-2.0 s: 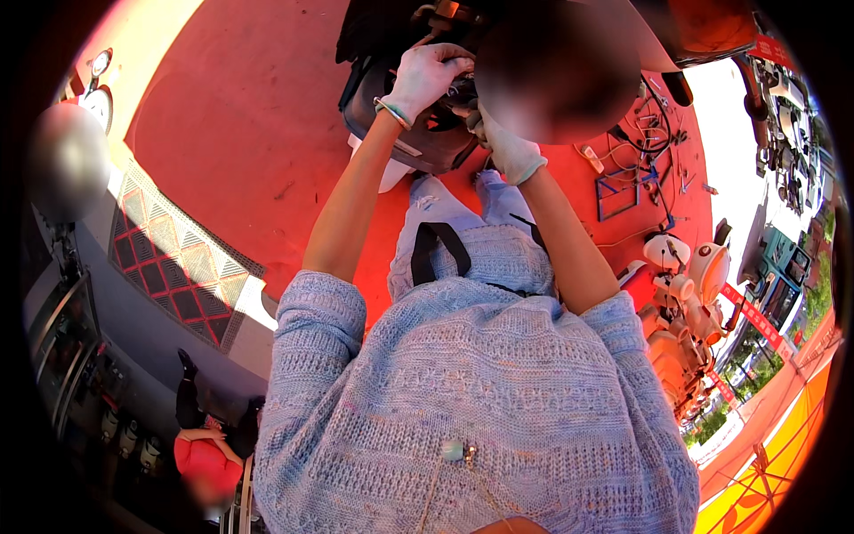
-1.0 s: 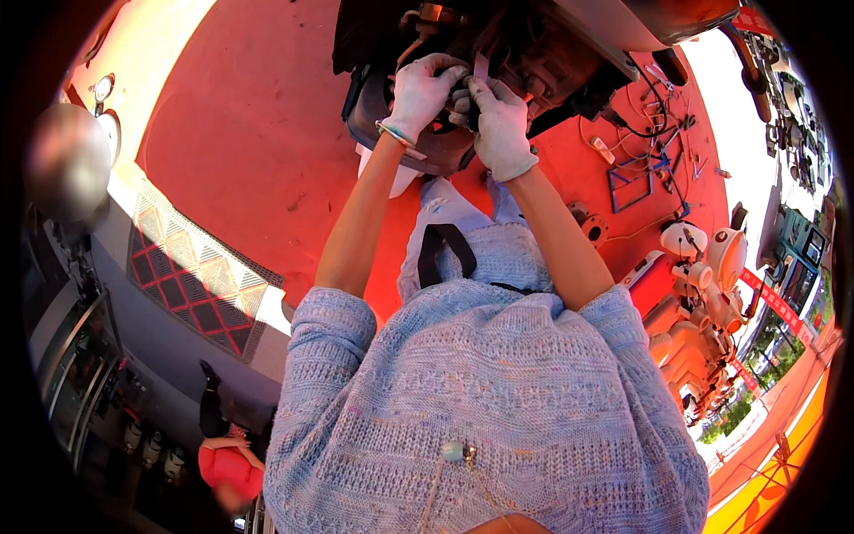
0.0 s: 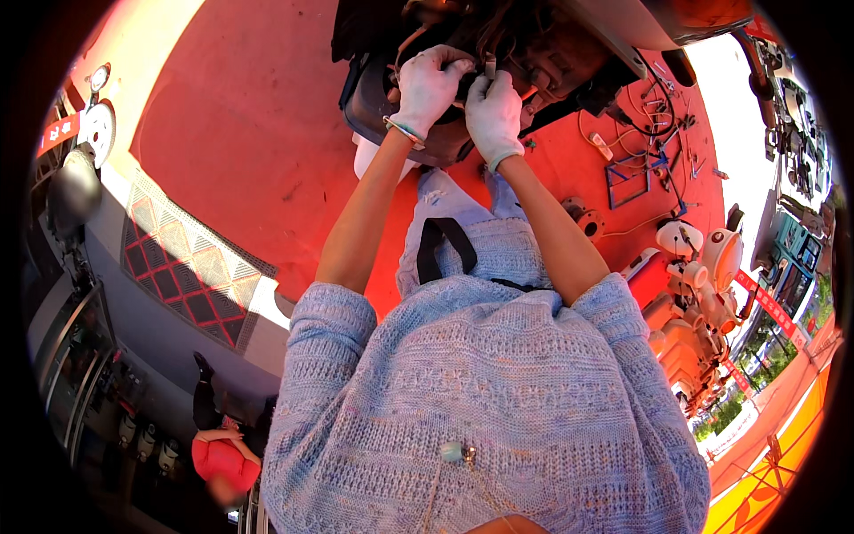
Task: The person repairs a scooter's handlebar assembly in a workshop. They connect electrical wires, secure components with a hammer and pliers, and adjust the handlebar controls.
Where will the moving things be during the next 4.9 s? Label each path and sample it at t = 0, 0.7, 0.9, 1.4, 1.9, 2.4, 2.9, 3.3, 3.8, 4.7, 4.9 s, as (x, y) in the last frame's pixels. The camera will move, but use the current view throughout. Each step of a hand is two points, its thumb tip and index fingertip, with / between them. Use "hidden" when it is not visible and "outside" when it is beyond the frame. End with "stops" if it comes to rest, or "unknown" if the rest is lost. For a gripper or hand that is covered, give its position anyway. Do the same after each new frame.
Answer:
flat metal blade: (490, 67) (488, 69) (488, 68) (489, 67) (489, 70) (489, 70) (489, 71) (489, 73) (503, 80) (490, 60) (497, 63)
left hand: (468, 62)/(467, 61) (465, 59)/(465, 57) (465, 59)/(466, 59) (466, 59)/(468, 61) (463, 57)/(471, 60) (455, 57)/(468, 57) (449, 61)/(463, 63) (437, 65)/(457, 57) (468, 51)/(465, 53) (472, 57)/(468, 60) (471, 70)/(470, 55)
right hand: (479, 75)/(489, 81) (469, 81)/(485, 89) (466, 82)/(485, 90) (464, 85)/(485, 89) (465, 87)/(485, 92) (467, 89)/(486, 93) (468, 91)/(487, 94) (468, 91)/(486, 96) (481, 92)/(494, 96) (477, 76)/(489, 84) (479, 78)/(488, 85)

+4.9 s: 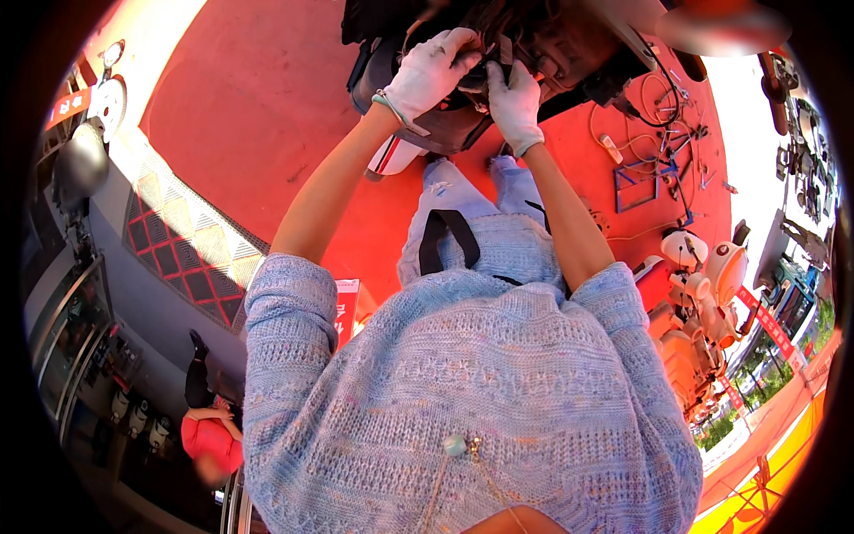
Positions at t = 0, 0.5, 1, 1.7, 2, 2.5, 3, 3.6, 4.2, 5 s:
left hand: (477, 55)/(477, 40) (481, 62)/(486, 46) (484, 59)/(485, 48) (486, 60)/(484, 48) (489, 59)/(486, 49) (489, 58)/(485, 50) (490, 58)/(486, 51) (491, 55)/(486, 47) (489, 53)/(485, 45) (467, 28)/(468, 18)
right hand: (487, 64)/(495, 72) (497, 66)/(503, 78) (486, 80)/(492, 94) (484, 80)/(491, 93) (486, 82)/(490, 94) (483, 81)/(490, 98) (480, 79)/(480, 92) (476, 76)/(471, 89) (474, 68)/(470, 87) (521, 83)/(515, 86)

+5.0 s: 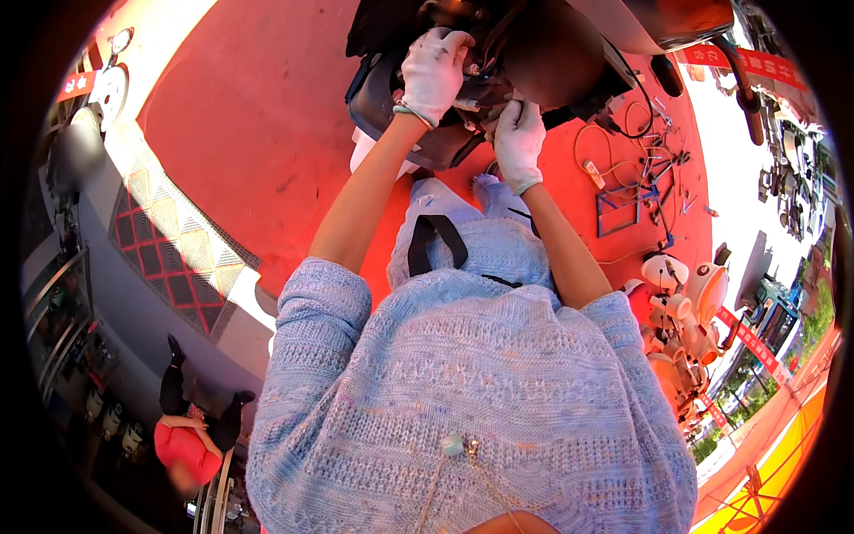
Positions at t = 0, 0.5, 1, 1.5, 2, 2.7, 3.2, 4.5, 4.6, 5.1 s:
flat metal blade: hidden (599, 141) (658, 112) (716, 107) (679, 84) (717, 108) (687, 107) (654, 98) stops
black brake lever with thin wire: (600, 116) (600, 116) (604, 117) (614, 139) (607, 141) (617, 130) (599, 139) (586, 133) stops
left hand: (466, 47)/(468, 38) (469, 52)/(460, 44) (473, 43)/(468, 40) (545, 42)/(523, 29) (517, 7)/(519, 3) (486, 55)/(498, 40) (501, 30)/(509, 21) (476, 30)/(482, 25) (481, 22)/(484, 17) (475, 53)/(467, 46)
right hand: (512, 101)/(506, 104) (589, 150)/(577, 148) (632, 117)/(624, 109) (683, 96)/(659, 92) (649, 90)/(632, 83) (691, 104)/(666, 95) (663, 107)/(640, 108) (638, 104)/(621, 108) stops

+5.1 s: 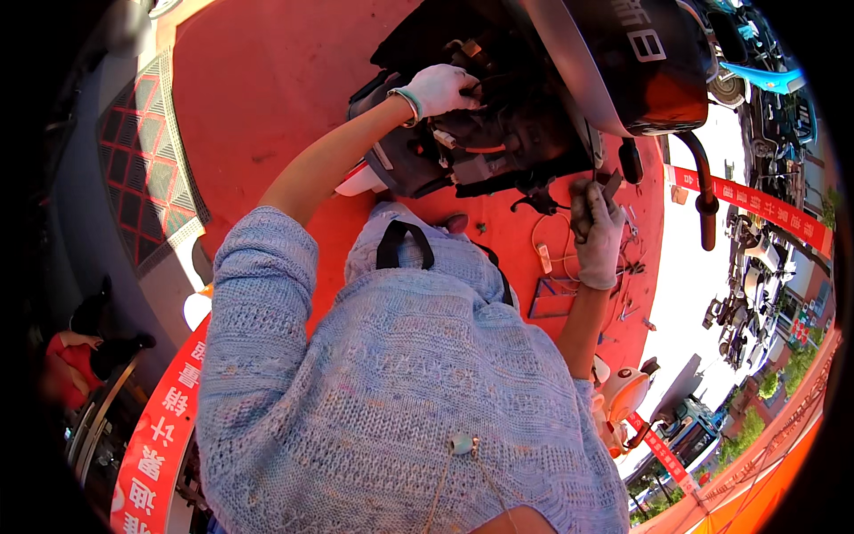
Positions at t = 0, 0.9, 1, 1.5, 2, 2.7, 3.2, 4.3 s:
flat metal blade: (611, 186) (613, 181) (622, 188) (671, 217) (689, 290) (678, 384) (602, 408) hidden
black brake lever with thin wire: (540, 200) (538, 201) (540, 201) (579, 208) (608, 277) (612, 337) (569, 377) hidden
left hand: (474, 100)/(471, 93) (470, 84)/(463, 73) (476, 74)/(473, 58) (512, 58)/(510, 53) (545, 75)/(542, 67) (507, 75)/(519, 72) (488, 189)/(497, 191) (522, 305)/(519, 307)
right hand: (594, 187)/(577, 187) (596, 184)/(578, 184) (602, 187)/(584, 184) (656, 214)/(639, 199) (676, 285)/(663, 282) (669, 373)/(660, 366) (596, 402)/(590, 390) (445, 402)/(439, 400)

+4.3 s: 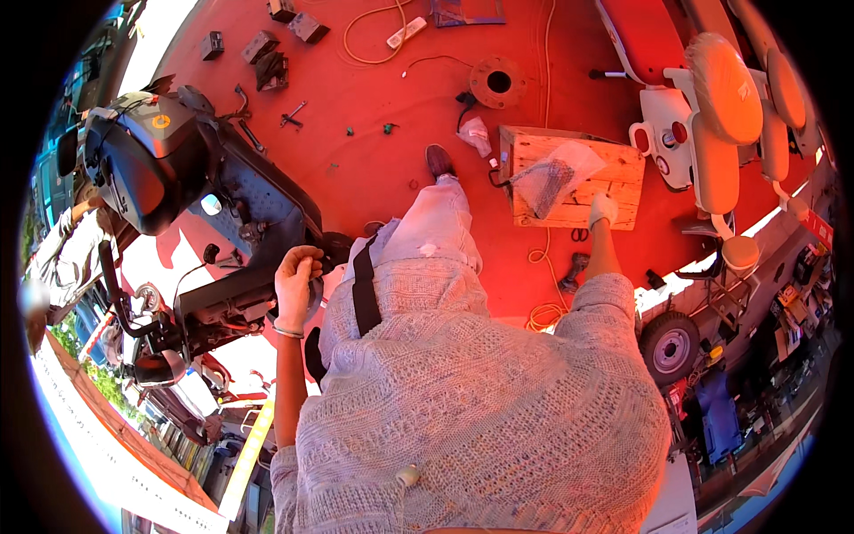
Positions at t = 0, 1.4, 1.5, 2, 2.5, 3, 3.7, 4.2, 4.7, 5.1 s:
black brake lever with switch housing: hidden (91, 160) (91, 160) (91, 160) (92, 159) (93, 158) (98, 147) (68, 140) hidden hidden
left hand: (307, 255)/(315, 249) (118, 292)/(119, 273) (118, 295)/(119, 281) (133, 308)/(138, 295) (137, 310)/(142, 295) (136, 310)/(142, 295) (128, 318)/(138, 290) (135, 316)/(139, 293) (133, 315)/(138, 290) (104, 302)/(112, 306)
right hand: (600, 192)/(598, 198) (142, 118)/(144, 121) (133, 127)/(135, 130) (101, 134)/(103, 129) (96, 170)/(92, 168) (108, 177)/(102, 175) (102, 131)/(100, 141) (74, 125)/(74, 130) unknown

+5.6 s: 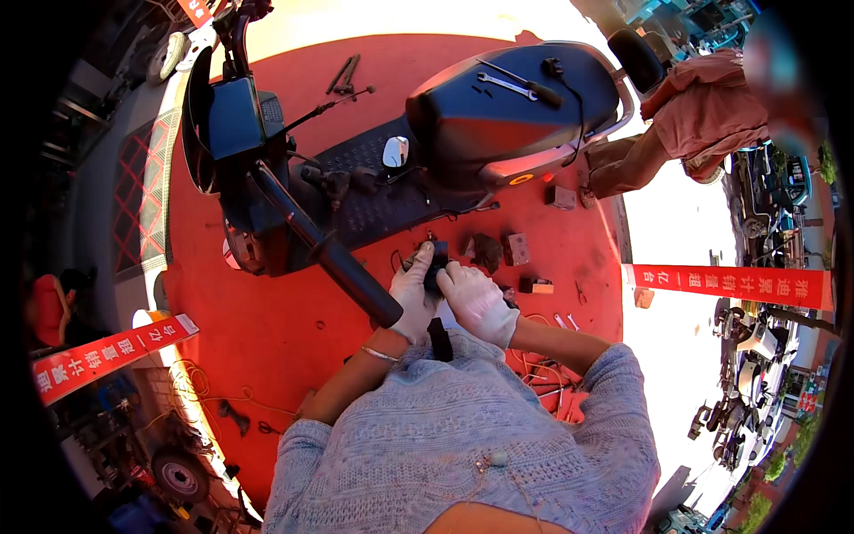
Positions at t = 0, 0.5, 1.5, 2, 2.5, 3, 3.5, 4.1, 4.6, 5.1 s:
black brake lever with switch housing: (434, 267) (359, 274) (262, 278) (266, 282) (267, 324) (292, 294) (312, 297) (306, 332) (294, 310) (292, 313)
black brake cable: (318, 111) (318, 111) (318, 111) (314, 112) (274, 152) (283, 134) (283, 134) (275, 216) (247, 292) (283, 284)
left hand: (423, 245)/(437, 245) (334, 270)/(342, 263) (233, 290)/(246, 275) (238, 264)/(263, 257) (243, 289)/(268, 302) (260, 282)/(287, 278) (285, 323)/(298, 289) (242, 216)/(274, 204) (235, 281)/(245, 273) (267, 274)/(272, 268)
right hand: (455, 293)/(450, 280) (559, 79)/(568, 74) (490, 65)/(477, 64) (319, 85)/(323, 88) (273, 158)/(278, 150) (325, 316)/(327, 286) (305, 315)/(340, 258) (357, 334)/(313, 323) (342, 292)/(297, 318) (320, 310)/(308, 323)

